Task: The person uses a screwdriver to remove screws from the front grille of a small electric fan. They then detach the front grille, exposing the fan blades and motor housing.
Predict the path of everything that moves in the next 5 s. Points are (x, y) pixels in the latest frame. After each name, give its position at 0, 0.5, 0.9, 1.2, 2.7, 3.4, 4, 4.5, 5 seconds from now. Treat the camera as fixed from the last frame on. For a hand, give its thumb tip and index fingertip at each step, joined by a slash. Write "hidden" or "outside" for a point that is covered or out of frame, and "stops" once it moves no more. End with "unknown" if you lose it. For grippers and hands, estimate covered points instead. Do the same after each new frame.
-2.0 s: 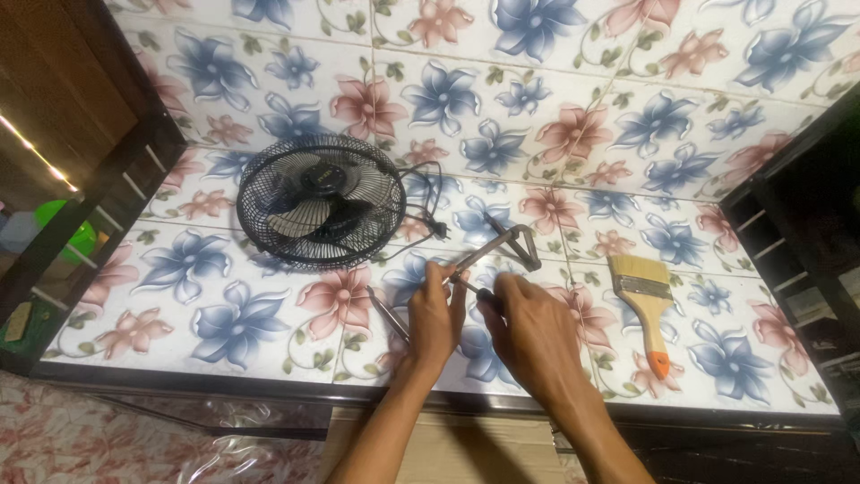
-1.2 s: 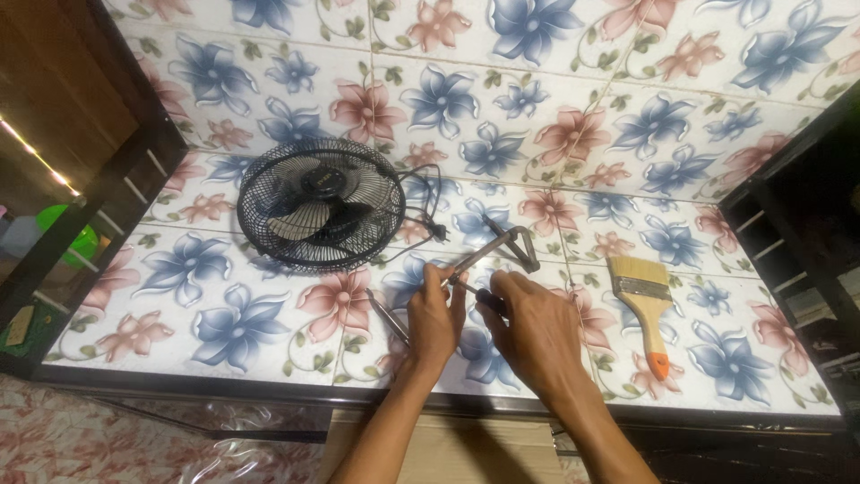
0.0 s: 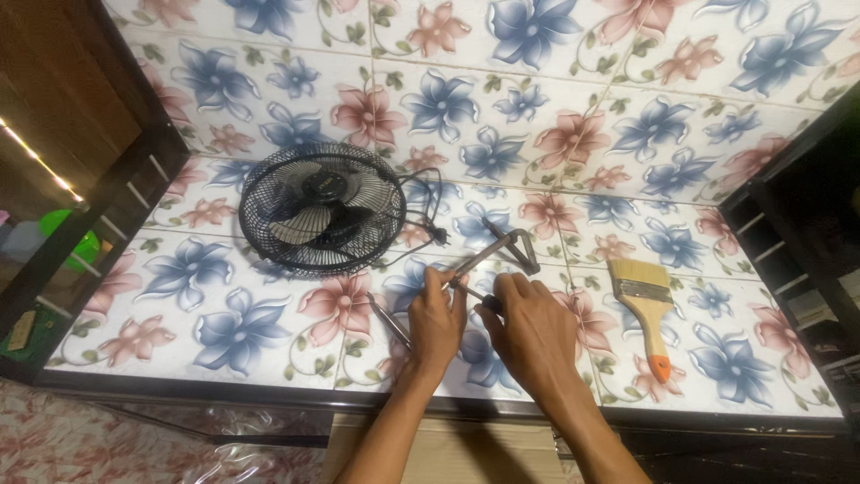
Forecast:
right hand: (480, 309)/(503, 305) (480, 299)/(505, 321) (479, 314)/(496, 293) (481, 291)/(499, 312) (492, 312)/(512, 300) (486, 302)/(508, 308) (501, 276)/(509, 317) (488, 302)/(507, 294) (489, 291)/(507, 313)

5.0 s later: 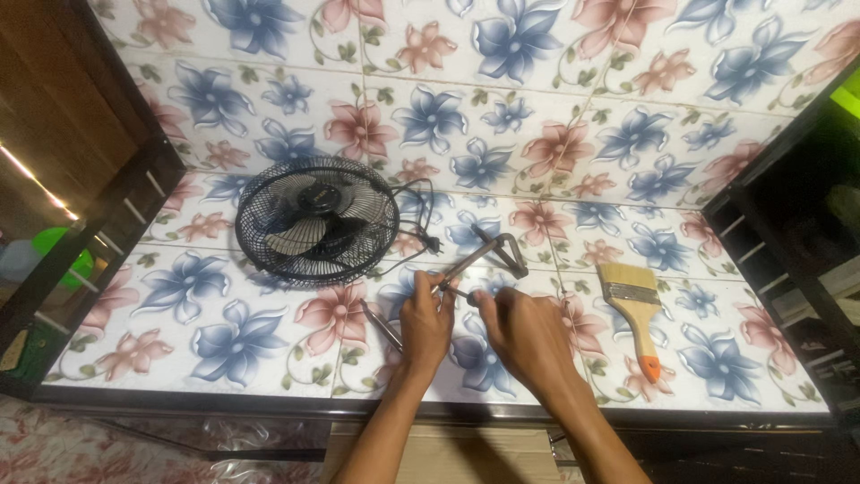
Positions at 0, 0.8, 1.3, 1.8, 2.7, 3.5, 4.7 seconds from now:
black-handled screwdriver: (473, 298) (473, 298) (481, 299) (481, 299) (479, 301) (486, 310) (516, 329)
right hand: (480, 295)/(498, 316) (480, 292)/(499, 317) (471, 304)/(485, 295) (481, 305)/(503, 306) (477, 310)/(485, 298) (482, 320)/(496, 309) (509, 335)/(524, 327)

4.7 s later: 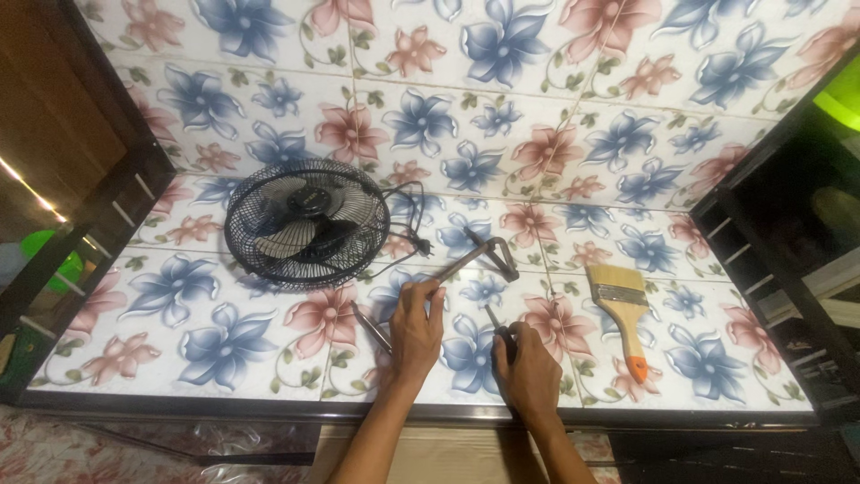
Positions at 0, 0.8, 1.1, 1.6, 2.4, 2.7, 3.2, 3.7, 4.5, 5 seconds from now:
bent metal fan stand: (445, 273) (444, 266) (444, 265) (444, 265) (444, 265) (444, 265) (444, 265) (444, 265) (431, 288) (439, 289)
small dark screw: hidden hidden hidden (497, 319) hidden hidden hidden (568, 320) stops
left hand: (442, 291)/(434, 286) (437, 280)/(428, 279) (462, 284)/(451, 282) (519, 317)/(519, 304) (528, 317)/(530, 304) (554, 315)/(558, 311) (562, 319)/(566, 318) (492, 259)/(479, 215) (455, 294)/(449, 256) (489, 292)/(494, 258)
right hand: (496, 338)/(511, 330) (496, 339)/(510, 332) (496, 338)/(510, 332) (498, 343)/(516, 322) (494, 347)/(511, 327) (497, 351)/(504, 338) (494, 355)/(504, 350) (502, 336)/(510, 336) stops

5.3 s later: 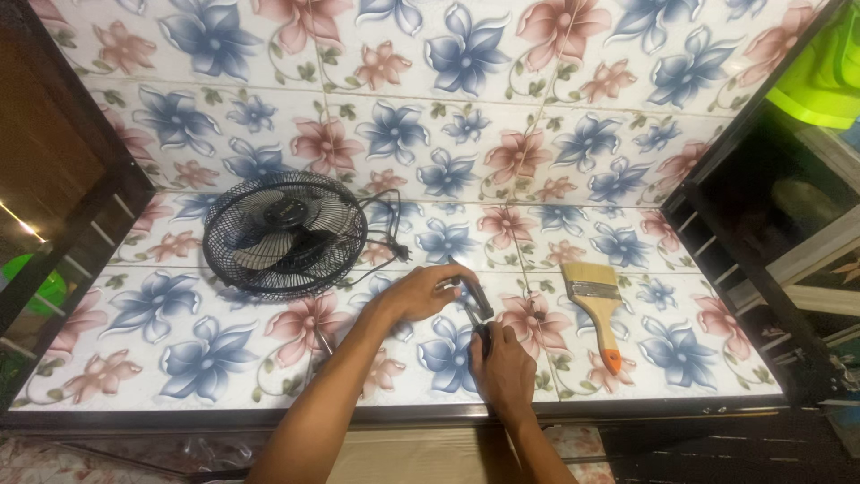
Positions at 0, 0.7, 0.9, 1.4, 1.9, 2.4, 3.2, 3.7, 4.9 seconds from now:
left hand: (465, 294)/(482, 280) (459, 287)/(455, 269) (461, 287)/(458, 267) (458, 289)/(461, 272) (459, 289)/(459, 271) (461, 292)/(453, 267) (459, 282)/(455, 267) (461, 282)/(455, 266) (459, 266)/(453, 282)

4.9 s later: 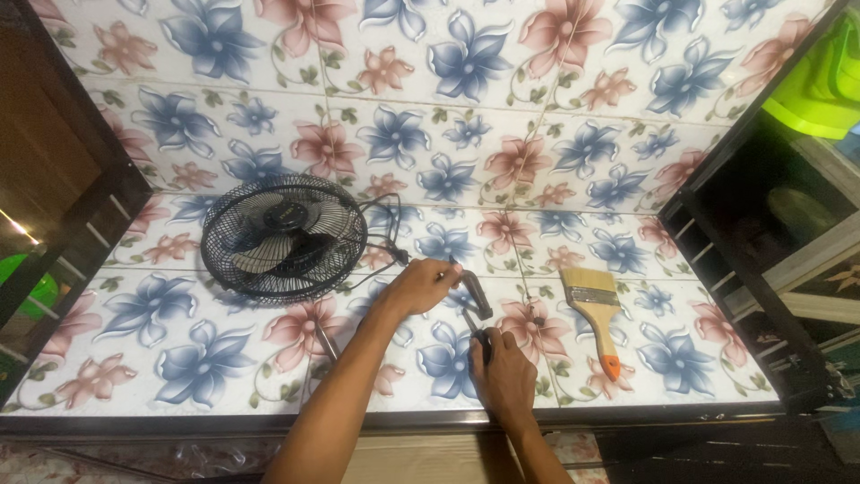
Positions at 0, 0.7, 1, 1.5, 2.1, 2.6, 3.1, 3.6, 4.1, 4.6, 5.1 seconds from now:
black-handled screwdriver: (480, 335) (495, 321) (496, 317) (492, 311) (489, 307) (479, 301) (481, 295) (482, 285) (477, 281) stops
left hand: (458, 270)/(452, 286) (458, 268)/(452, 285) (457, 268)/(453, 283) (457, 268)/(455, 283) (456, 269)/(456, 286) (454, 269)/(453, 288) (447, 272)/(453, 264) (440, 270)/(445, 260) (443, 270)/(445, 262) (445, 273)/(439, 253) (443, 273)/(439, 255)
right hand: (474, 341)/(485, 338) (484, 315)/(486, 319) (482, 307)/(484, 314) (482, 302)/(480, 314) (477, 301)/(482, 311) (468, 304)/(478, 289) (494, 293)/(505, 287) (499, 271)/(490, 318) (478, 280)/(499, 299) (495, 257)/(492, 284) (480, 276)/(495, 301)

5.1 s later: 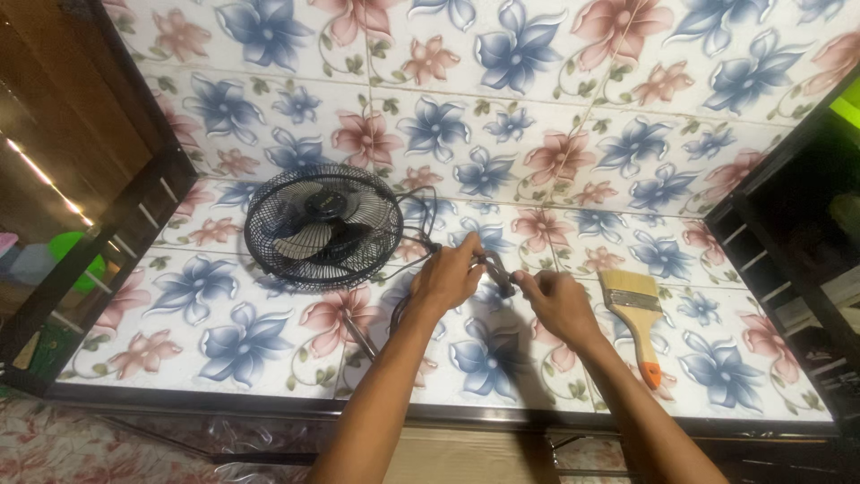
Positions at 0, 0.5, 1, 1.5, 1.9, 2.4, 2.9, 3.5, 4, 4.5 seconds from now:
right hand: (519, 274)/(532, 301) (533, 252)/(527, 283) (518, 270)/(525, 296) (516, 275)/(521, 283) (521, 267)/(524, 308) (512, 256)/(523, 267) (516, 272)/(533, 276) (525, 271)/(534, 281) (533, 256)/(541, 242) (525, 264)/(542, 254)

